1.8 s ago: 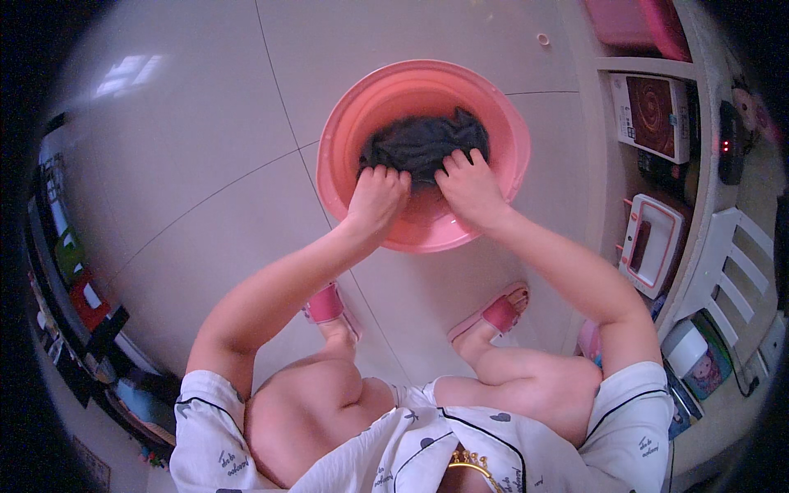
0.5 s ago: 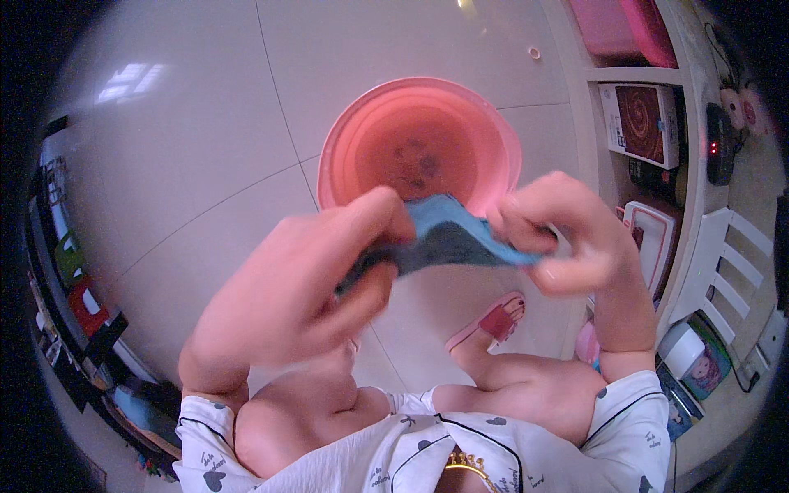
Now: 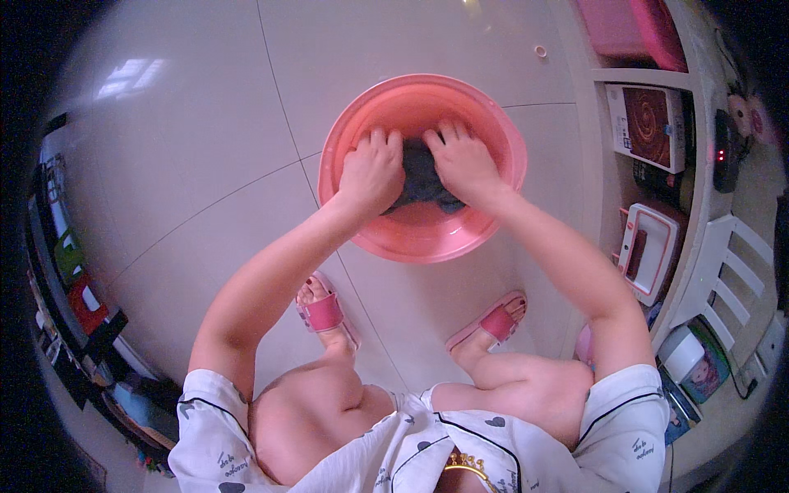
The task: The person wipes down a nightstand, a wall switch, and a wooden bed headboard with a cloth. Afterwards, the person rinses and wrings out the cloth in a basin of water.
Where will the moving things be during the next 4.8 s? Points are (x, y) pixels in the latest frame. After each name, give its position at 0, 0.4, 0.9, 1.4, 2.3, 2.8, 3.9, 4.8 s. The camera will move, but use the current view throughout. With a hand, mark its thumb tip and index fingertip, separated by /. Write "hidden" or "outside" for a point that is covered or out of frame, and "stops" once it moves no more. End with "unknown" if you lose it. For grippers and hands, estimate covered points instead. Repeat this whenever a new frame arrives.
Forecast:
blue-gray cloth: (419, 179) (419, 189) (421, 173) (413, 185) (427, 168) (401, 187) (410, 196) (412, 197)
left hand: (391, 161)/(392, 144) (399, 159)/(398, 138) (415, 178)/(413, 131) (432, 193)/(429, 179) (372, 157)/(373, 150) (398, 158)/(425, 174) (395, 166)/(421, 177) (431, 209)/(432, 199)
right hand: (439, 152)/(431, 137) (423, 150)/(417, 130) (430, 173)/(419, 157) (419, 197)/(406, 153) (434, 184)/(427, 155) (394, 243)/(373, 226) (426, 208)/(400, 158) (417, 175)/(405, 163)

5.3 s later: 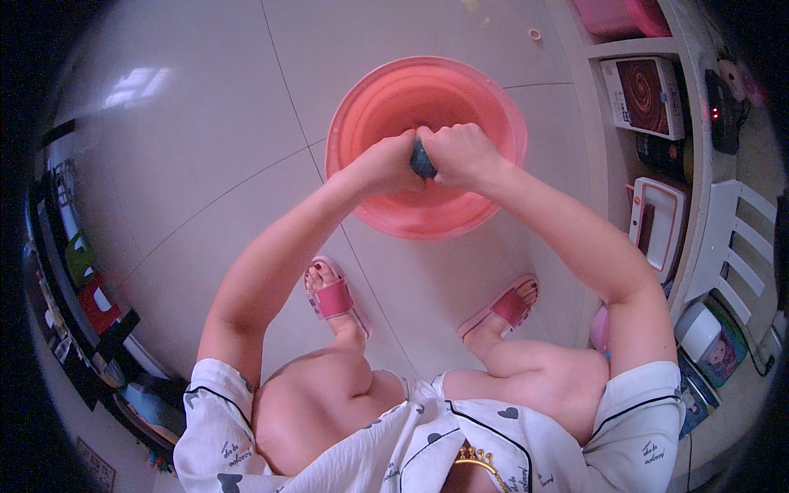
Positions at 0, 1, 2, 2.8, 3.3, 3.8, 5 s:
blue-gray cloth: (422, 158) (409, 151) (434, 159) (432, 174) (432, 165) (403, 184) (435, 171)
left hand: (423, 178)/(421, 150) (415, 168)/(410, 164) (433, 186)/(428, 180) (420, 178)/(420, 162) (417, 162)/(428, 145) (384, 192)/(393, 161) (424, 173)/(409, 156)
right hand: (437, 163)/(433, 147) (434, 166)/(414, 128) (450, 158)/(453, 156) (433, 195)/(434, 194) (423, 191)/(424, 182) (461, 183)/(450, 142) (474, 178)/(464, 119)

